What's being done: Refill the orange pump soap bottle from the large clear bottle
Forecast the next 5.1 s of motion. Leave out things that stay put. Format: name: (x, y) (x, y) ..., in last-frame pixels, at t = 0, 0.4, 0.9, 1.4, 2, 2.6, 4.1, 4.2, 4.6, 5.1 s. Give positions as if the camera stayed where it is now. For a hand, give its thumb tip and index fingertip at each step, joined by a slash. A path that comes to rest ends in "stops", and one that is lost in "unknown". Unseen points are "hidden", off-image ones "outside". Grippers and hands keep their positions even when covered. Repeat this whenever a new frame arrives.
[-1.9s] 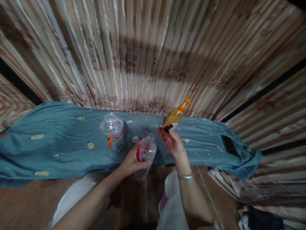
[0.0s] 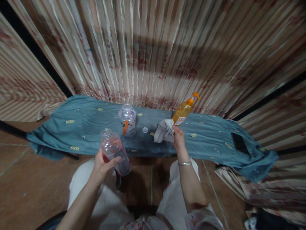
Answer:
clear bottle with pink label: (116, 153) (117, 154) (117, 153) (105, 154) (100, 154) (137, 124) hidden (156, 127) (157, 128) (158, 128)
white cloth: (154, 137) (152, 136) (147, 139) (157, 140) stops
large clear bottle with orange handle: (128, 120) (128, 120) (128, 120) (129, 119) (129, 121) (168, 148) (173, 138) (173, 137) (176, 132) (178, 131)
left hand: (122, 154)/(116, 138) (124, 157)/(118, 140) (123, 155)/(116, 140) (110, 156)/(104, 142) (106, 157)/(98, 142) (146, 129)/(135, 117) unknown

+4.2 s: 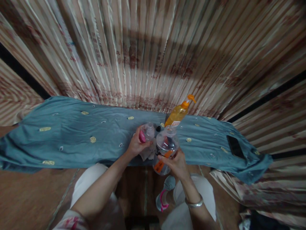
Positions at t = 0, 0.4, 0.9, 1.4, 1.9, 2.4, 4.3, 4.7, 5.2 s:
clear bottle with pink label: (148, 134) (148, 135) (150, 135) (151, 136) (152, 136) stops
large clear bottle with orange handle: (166, 149) (169, 141) (171, 140) (171, 138) (173, 137) (176, 138) (180, 140) (176, 137) (175, 141)
left hand: (153, 142)/(146, 127) (154, 144)/(148, 128) (154, 145)/(148, 128) (154, 146)/(150, 128) (155, 146)/(150, 128) (155, 146)/(152, 128) stops
right hand: (158, 154)/(164, 143) (162, 151)/(169, 138) (167, 150)/(172, 134) (171, 149)/(175, 131) (175, 148)/(179, 126) (179, 149)/(181, 127) (167, 145)/(180, 135) (168, 146)/(178, 134) (175, 152)/(179, 130)

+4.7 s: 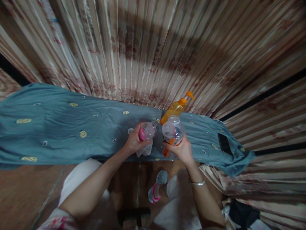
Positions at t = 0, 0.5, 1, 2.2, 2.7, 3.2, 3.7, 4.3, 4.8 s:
large clear bottle with orange handle: (173, 134) (173, 137) (176, 135) (179, 135) (179, 135) stops
right hand: (163, 142)/(174, 131) (170, 149)/(175, 127) (175, 148)/(178, 125) (180, 148)/(178, 127) (180, 147)/(179, 128) (179, 147)/(179, 127) (180, 147)/(181, 127) stops

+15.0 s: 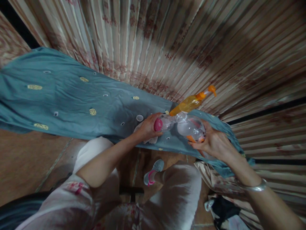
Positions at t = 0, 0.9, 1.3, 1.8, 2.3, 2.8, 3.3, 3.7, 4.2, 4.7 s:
right hand: (189, 140)/(195, 121) (192, 140)/(199, 121) (193, 139)/(199, 121) (195, 140)/(199, 121) (196, 140)/(200, 122) (196, 139)/(200, 121) (197, 139)/(201, 121) stops

